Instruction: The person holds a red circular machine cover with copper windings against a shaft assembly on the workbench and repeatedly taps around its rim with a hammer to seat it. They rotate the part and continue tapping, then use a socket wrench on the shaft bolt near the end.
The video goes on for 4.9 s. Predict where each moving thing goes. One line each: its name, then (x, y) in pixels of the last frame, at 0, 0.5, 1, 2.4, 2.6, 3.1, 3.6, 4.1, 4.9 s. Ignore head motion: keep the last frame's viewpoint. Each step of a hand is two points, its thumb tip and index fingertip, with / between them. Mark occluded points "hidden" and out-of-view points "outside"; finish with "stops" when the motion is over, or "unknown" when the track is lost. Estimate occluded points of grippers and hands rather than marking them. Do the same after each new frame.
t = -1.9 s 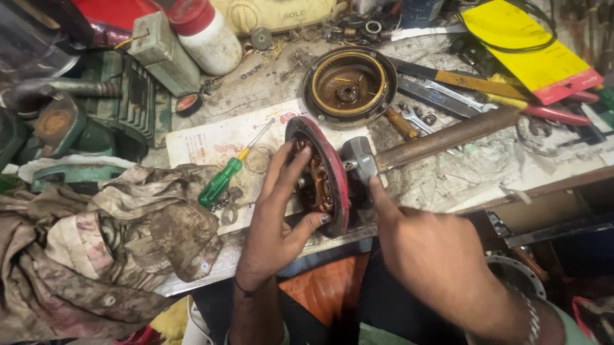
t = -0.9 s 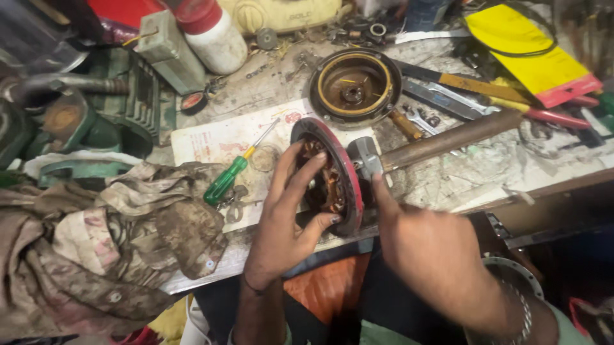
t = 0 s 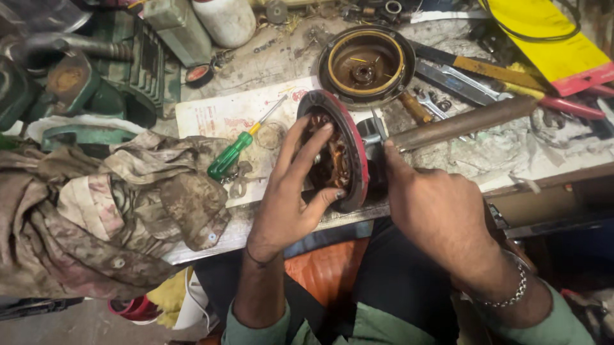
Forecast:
thin metal file: (380, 128) (379, 132) (380, 131) (379, 132) (376, 127) (375, 133) (376, 142) (375, 139) (370, 134)
left hand: (338, 197)/(328, 129) (337, 195)/(327, 127) (337, 196)/(327, 129) (340, 195)/(326, 129) (340, 194)/(326, 129) (341, 193)/(323, 127) (339, 192)/(319, 123) (338, 184)/(311, 117) (337, 172)/(307, 118)
right hand: (402, 187)/(398, 152) (401, 186)/(397, 150) (399, 184)/(394, 146) (393, 184)/(390, 149) (389, 177)/(388, 145) (391, 179)/(388, 144) (386, 187)/(384, 150) (385, 184)/(385, 147) (385, 191)/(385, 156)

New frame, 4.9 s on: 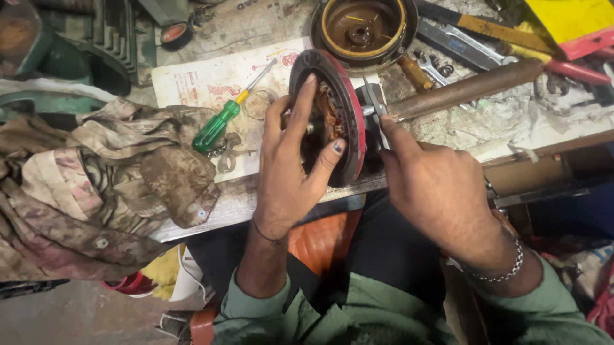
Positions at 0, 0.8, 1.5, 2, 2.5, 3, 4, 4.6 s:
thin metal file: (375, 101) (377, 100) (386, 114) (386, 114) (390, 108) (376, 97) (384, 113) (384, 115)
left hand: (340, 143)/(306, 82) (341, 144)/(309, 81) (343, 146)/(311, 81) (343, 151)/(312, 82) stops
right hand: (389, 163)/(390, 125) (392, 148)/(390, 125) (396, 149)/(395, 132) (395, 147)/(394, 128) (405, 150)/(404, 129) (393, 145)/(392, 123) (399, 154)/(397, 131) (399, 155)/(396, 132)

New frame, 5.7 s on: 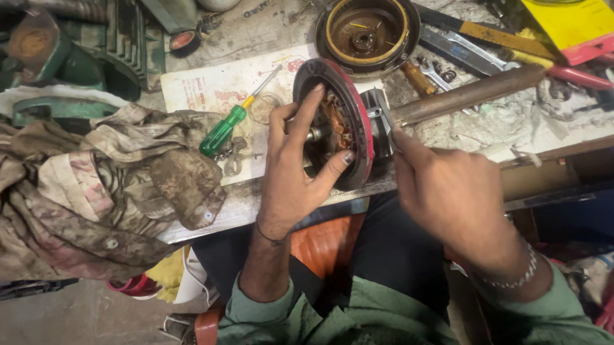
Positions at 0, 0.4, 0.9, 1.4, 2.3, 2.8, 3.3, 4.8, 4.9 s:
thin metal file: (388, 117) (385, 116) (383, 110) (384, 117) (383, 106) (373, 123) (373, 123) (374, 105) (378, 124)
left hand: (350, 156)/(317, 88) (348, 155)/(315, 86) (343, 153)/(311, 88) (345, 146)/(311, 86) (347, 148)/(311, 87) (348, 153)/(312, 90) (351, 161)/(316, 94) (349, 173)/(325, 99) (350, 174)/(325, 100)
right hand: (398, 156)/(396, 131) (397, 158)/(396, 133) (398, 156)/(398, 133) (394, 160)/(394, 136) (397, 158)/(396, 128) (390, 168)/(386, 138) (388, 159)/(381, 130) (402, 156)/(390, 131) (402, 161)/(392, 133)

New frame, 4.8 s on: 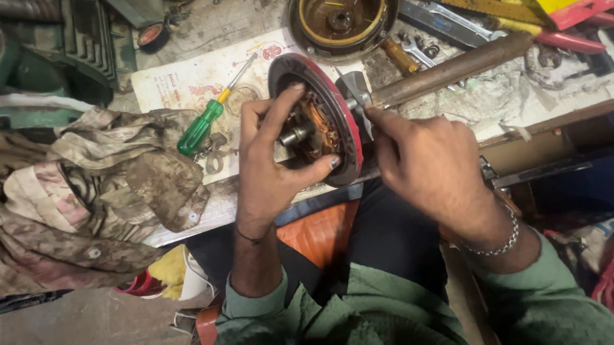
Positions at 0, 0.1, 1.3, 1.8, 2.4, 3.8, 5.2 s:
red-rimmed motor cover with copper windings and shaft: (319, 120) (319, 122) (317, 120) (319, 120) (317, 119) (311, 110) (310, 112)
thin metal file: (352, 90) (359, 110) (353, 91) (353, 91) (355, 117) (356, 101) (356, 105)
left hand: (332, 163)/(299, 89) (333, 165)/(299, 90) (327, 171)/(294, 86) (323, 176)/(304, 95) (321, 172)/(295, 88) (322, 152)/(281, 83) (316, 144)/(276, 77)
right hand: (385, 142)/(371, 116) (385, 147)/(373, 118) (388, 153)/(376, 122) (389, 150)/(375, 121) (379, 156)/(367, 123) (372, 151)/(365, 116) (370, 158)/(362, 120)

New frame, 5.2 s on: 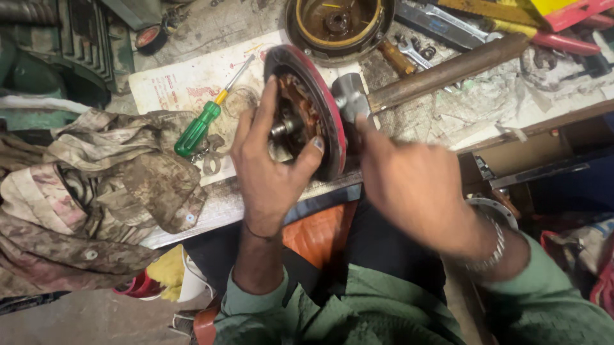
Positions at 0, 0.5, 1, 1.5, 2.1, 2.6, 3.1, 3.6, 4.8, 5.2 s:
thin metal file: (353, 106) (345, 90) (347, 82) (346, 80) (342, 95) (353, 117) (344, 96) (350, 101) (350, 95) (356, 85)
left hand: (314, 145)/(273, 78) (312, 145)/(273, 83) (318, 146)/(272, 85) (319, 147)/(273, 88) (325, 152)/(278, 86) (326, 154)/(282, 88) (324, 154)/(279, 85) (319, 146)/(272, 80) (321, 154)/(281, 83) (319, 153)/(273, 83)
right hand: (367, 159)/(359, 121) (366, 150)/(359, 115) (369, 147)/(361, 113) (368, 144)/(359, 110) (368, 148)/(352, 113) (372, 162)/(362, 128) (375, 161)/(363, 119) (369, 161)/(361, 119) (374, 150)/(367, 123) (379, 142)/(374, 114)

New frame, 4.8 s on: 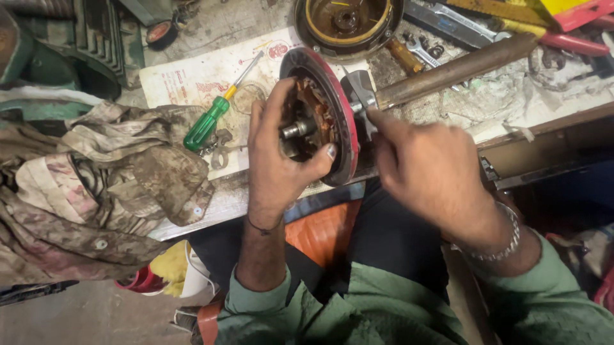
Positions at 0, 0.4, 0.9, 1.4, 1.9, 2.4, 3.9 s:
thin metal file: (358, 92) (364, 83) (363, 83) (352, 96) (354, 107) (358, 118) (356, 89)
left hand: (327, 150)/(290, 79) (326, 149)/(283, 78) (324, 156)/(287, 76) (323, 140)/(282, 90) (321, 134)/(281, 90) (323, 135)/(281, 93) (324, 146)/(284, 93)
right hand: (380, 147)/(374, 120) (385, 140)/(381, 111) (382, 139)/(381, 113) (379, 160)/(374, 125) (367, 156)/(363, 114) (370, 156)/(365, 120) (380, 136)/(374, 109)

